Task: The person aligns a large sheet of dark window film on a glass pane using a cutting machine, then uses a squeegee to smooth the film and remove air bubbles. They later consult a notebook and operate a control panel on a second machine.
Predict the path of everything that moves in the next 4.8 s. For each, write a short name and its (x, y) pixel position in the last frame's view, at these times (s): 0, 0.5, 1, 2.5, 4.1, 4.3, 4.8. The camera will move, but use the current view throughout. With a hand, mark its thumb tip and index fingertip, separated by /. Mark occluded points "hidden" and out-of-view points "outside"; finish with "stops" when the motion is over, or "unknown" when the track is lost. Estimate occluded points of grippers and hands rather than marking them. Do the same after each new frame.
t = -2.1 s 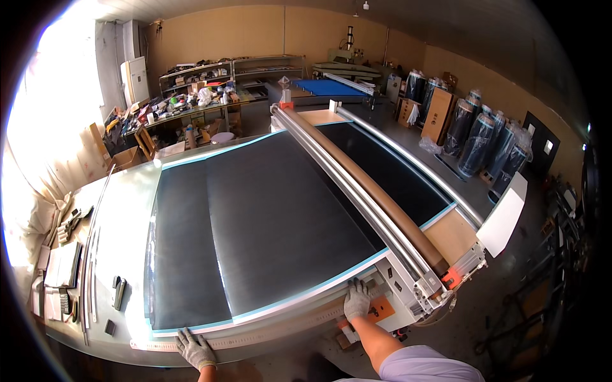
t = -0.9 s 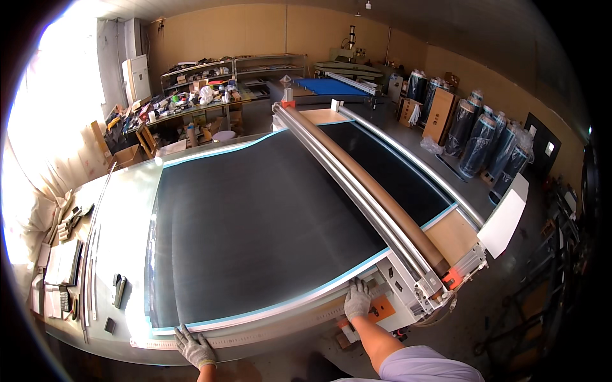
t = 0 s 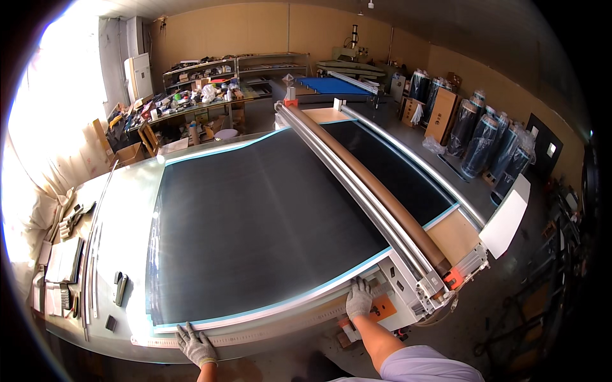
dark film sheet with blue edges: (253, 222) (253, 222) (253, 222) (271, 229) (299, 236) (305, 235) (269, 233)

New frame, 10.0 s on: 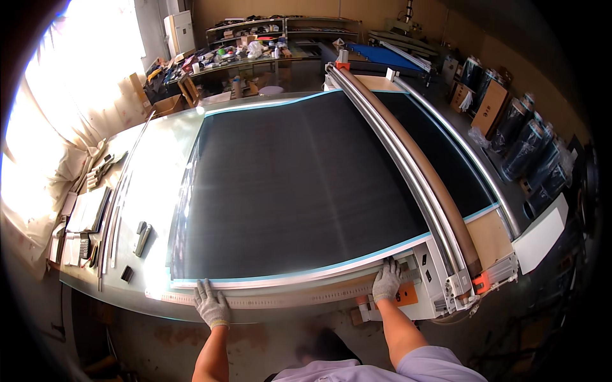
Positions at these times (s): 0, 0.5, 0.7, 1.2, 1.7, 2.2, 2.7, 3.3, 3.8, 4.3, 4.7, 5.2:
dark film sheet with blue edges: (295, 188) (295, 188) (295, 188) (295, 188) (295, 188) (302, 194) (289, 197) (270, 201) (304, 202) (308, 193) stops

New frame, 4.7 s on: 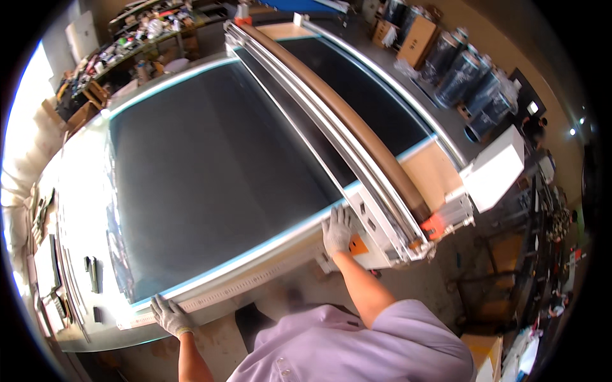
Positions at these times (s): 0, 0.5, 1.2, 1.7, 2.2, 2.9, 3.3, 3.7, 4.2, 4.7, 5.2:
right hand: (323, 222)/(334, 208) (317, 231)/(320, 218) stops

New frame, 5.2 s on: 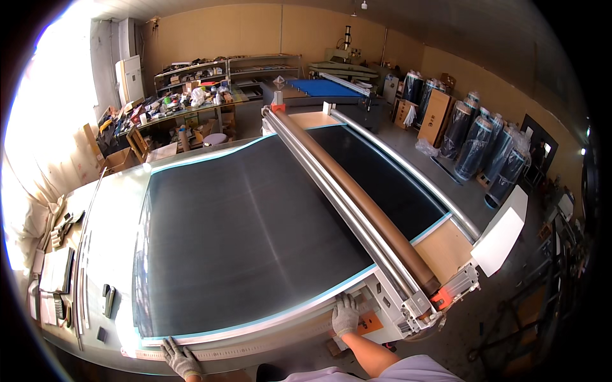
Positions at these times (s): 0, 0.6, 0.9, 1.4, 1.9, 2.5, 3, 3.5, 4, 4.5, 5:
dark film sheet with blue edges: (242, 236) (242, 236) (242, 236) (239, 238) (251, 235) (246, 231) (248, 234) (247, 240) (244, 242) (226, 241) (226, 241)
right hand: (336, 307)/(340, 295) (335, 307)/(339, 295) (333, 303)/(340, 297) (333, 294)/(336, 295) (329, 294)/(333, 295) (341, 284)/(345, 290) (347, 282)/(350, 290) (346, 288)/(349, 290) (347, 293)/(353, 294) (339, 295)/(350, 284) (330, 305)/(336, 293)

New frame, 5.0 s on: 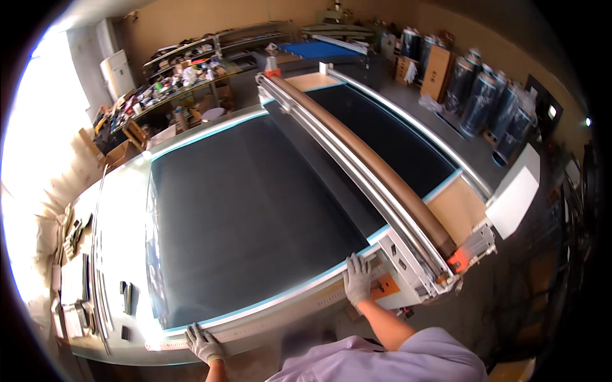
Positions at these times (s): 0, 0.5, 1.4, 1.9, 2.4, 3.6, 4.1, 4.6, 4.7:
left hand: (205, 332)/(194, 325) (207, 334)/(195, 326) (212, 322)/(199, 316) (213, 318)/(201, 313) (220, 328)/(195, 323) (298, 363)/(288, 359) (314, 358)/(304, 356) (327, 353)/(316, 353) (330, 351)/(319, 352)
right hand: (346, 271)/(351, 258) (343, 277)/(347, 264) (311, 272)/(313, 260) (224, 306)/(225, 292) (224, 309)/(225, 296) (322, 281)/(326, 272) (333, 289)/(331, 285) (338, 300)/(334, 303) (336, 296)/(331, 299)

